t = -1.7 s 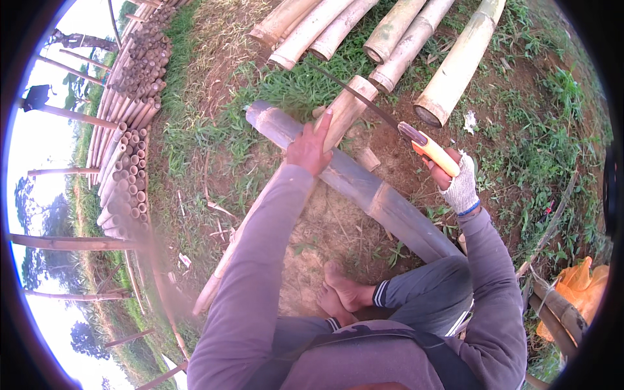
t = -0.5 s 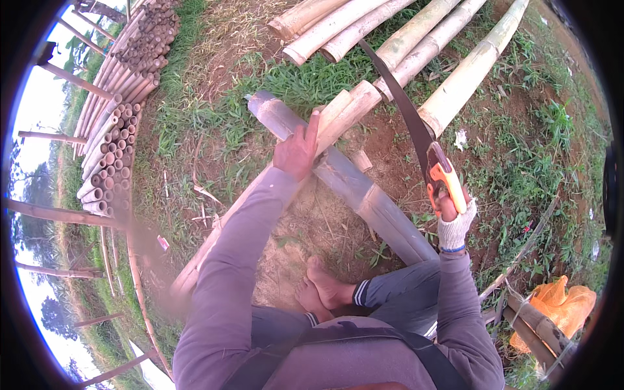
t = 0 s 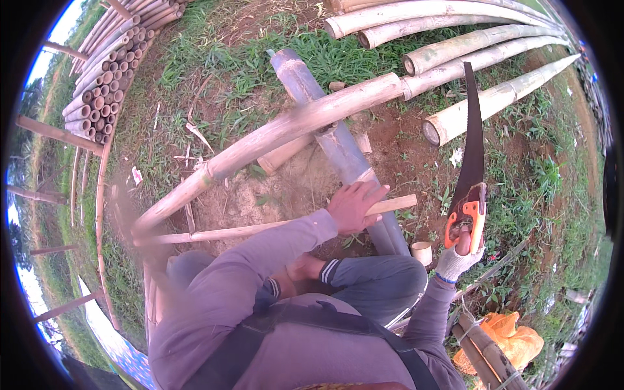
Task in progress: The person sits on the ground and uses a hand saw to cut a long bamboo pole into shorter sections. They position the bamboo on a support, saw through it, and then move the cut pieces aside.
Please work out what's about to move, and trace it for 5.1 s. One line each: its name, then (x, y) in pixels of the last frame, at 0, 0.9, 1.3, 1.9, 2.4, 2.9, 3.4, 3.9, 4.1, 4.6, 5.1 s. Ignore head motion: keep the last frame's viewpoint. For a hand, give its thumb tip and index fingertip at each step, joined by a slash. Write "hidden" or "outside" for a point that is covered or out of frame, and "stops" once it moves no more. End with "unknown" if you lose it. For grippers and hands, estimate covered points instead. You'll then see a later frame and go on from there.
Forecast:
hand saw with orange handle: (472, 166) (365, 162) (371, 152) (366, 145) (368, 147) (355, 122) (348, 105) (349, 103) (361, 135) (349, 111) (343, 98)
thick tan bamboo pole: (258, 142) (231, 159) stops
left hand: (374, 212)/(383, 181) (240, 172)/(237, 143) (266, 160)/(260, 122) (299, 141)/(289, 117) (298, 141)/(289, 117) stops
right hand: (465, 229)/(461, 229) (384, 209)/(388, 207) (388, 198)/(398, 188) (386, 189)/(395, 171) (388, 199)/(397, 182) (377, 165)/(386, 150) (367, 140)/(374, 127) (369, 146)/(377, 136) (379, 178)/(387, 166) (369, 149)/(377, 136) (362, 133)/(368, 122)

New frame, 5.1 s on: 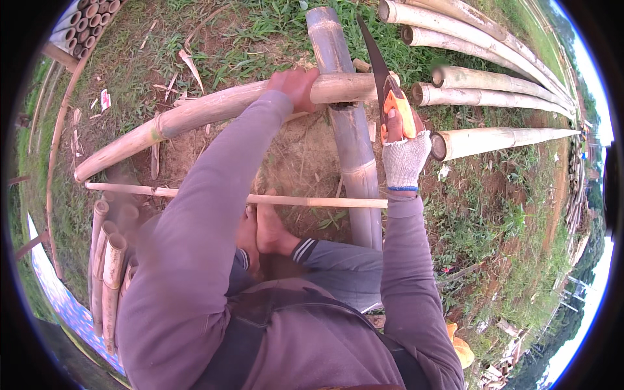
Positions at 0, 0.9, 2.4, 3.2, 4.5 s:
hand saw with orange handle: (383, 83) (389, 167) (382, 100) (387, 160) (384, 93)
right hand: (391, 126)/(397, 116) (393, 218)/(398, 204) (394, 149)/(401, 139) (391, 214)/(394, 198) (397, 142)/(404, 142)

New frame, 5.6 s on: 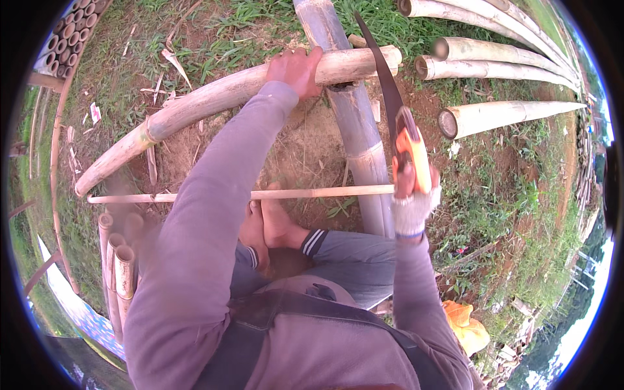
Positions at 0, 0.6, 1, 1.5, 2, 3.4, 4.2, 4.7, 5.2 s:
hand saw with orange handle: (395, 102) (391, 89) (398, 139) (401, 128) (395, 72) (405, 151) (390, 60) (396, 104) (399, 130)
right hand: (416, 166)/(418, 165) (404, 148)/(408, 152) (404, 206)/(412, 205) (409, 200)/(416, 197) (408, 134)/(417, 136) (414, 219)/(419, 219) (405, 115)/(412, 119) (409, 166)/(414, 169) (407, 193)/(412, 192)

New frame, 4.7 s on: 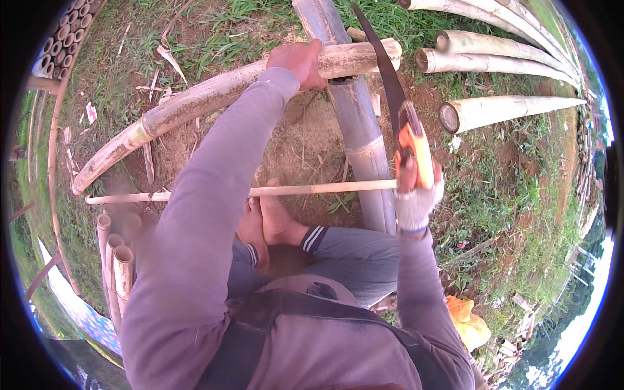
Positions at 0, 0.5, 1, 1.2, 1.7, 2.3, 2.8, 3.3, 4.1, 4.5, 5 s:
hand saw with orange handle: (396, 97) (399, 124) (391, 71) (391, 66) (405, 140) (398, 111) (403, 154) (401, 140) (389, 47) (401, 122) (403, 148)
right hand: (410, 161)/(415, 163) (408, 188)/(413, 186) (402, 129)/(412, 126) (399, 123)/(413, 114) (416, 201)/(419, 200) (410, 173)/(414, 173) (404, 218)/(415, 212) (405, 206)/(414, 201) (401, 95)/(410, 95) (409, 179)/(415, 179) (404, 201)/(411, 199)

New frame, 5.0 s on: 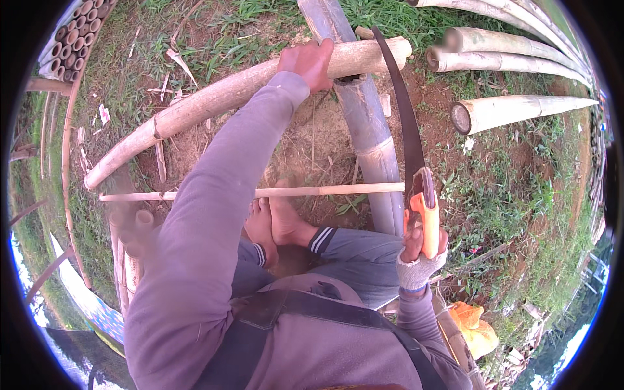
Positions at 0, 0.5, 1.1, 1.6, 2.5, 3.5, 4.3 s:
hand saw with orange handle: (412, 151) (413, 158) (415, 158) (411, 152) (392, 74) (389, 49) (406, 153)
right hand: (412, 205)/(420, 204) (415, 227)/(423, 226) (411, 223)/(424, 219) (415, 220)/(421, 217) (406, 127)/(414, 127) (408, 98)/(419, 100) (412, 218)/(418, 215)

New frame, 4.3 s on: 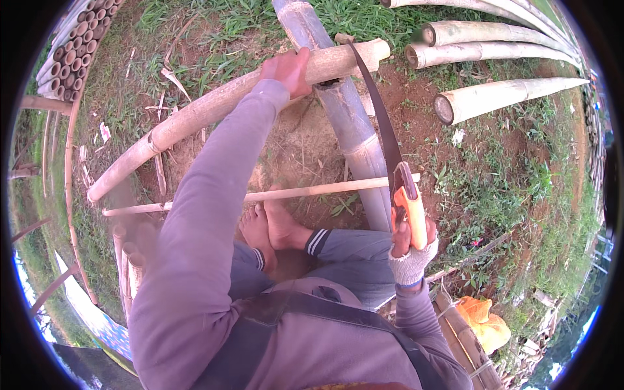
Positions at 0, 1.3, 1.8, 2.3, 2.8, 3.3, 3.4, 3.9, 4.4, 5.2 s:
hand saw with orange handle: (392, 151) (374, 80) (417, 116) (411, 114) stops
thick tan bamboo pole: (226, 98) (226, 102) (221, 102) (221, 98) (277, 75) (275, 68) (264, 67) (206, 94) (192, 122) (107, 141)
short bamboo ring offcut: (369, 104) (369, 104) (369, 104) (369, 104) (435, 167) (554, 354) hidden hidden hidden hidden
short bamboo ring offcut: hidden hidden (389, 118) (410, 140) (434, 170) (551, 364) hidden hidden hidden hidden
left hand: (305, 88)/(300, 62) (312, 87)/(305, 60) (305, 91)/(300, 59) (302, 91)/(297, 58) (291, 80)/(292, 43) (226, 52)/(217, 23) (216, 54)/(206, 29) (180, 83)/(172, 75) (169, 124)/(180, 140) (62, 197)/(81, 202)
right hand: (400, 212)/(407, 209) (391, 118)/(398, 121) (424, 161)/(430, 146) (372, 121)/(379, 112) (418, 173)/(432, 163) (548, 336)/(548, 333) (549, 355)/(548, 354) (388, 204)/(395, 196) (363, 51)/(360, 59) (354, 22)/(350, 23)

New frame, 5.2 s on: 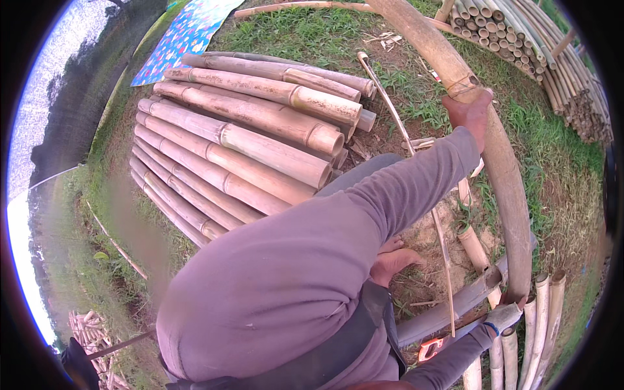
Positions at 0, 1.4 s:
left hand: (486, 93)/(457, 93) (375, 135)/(383, 115)
right hand: (526, 299)/(522, 293) (413, 313)/(412, 317)

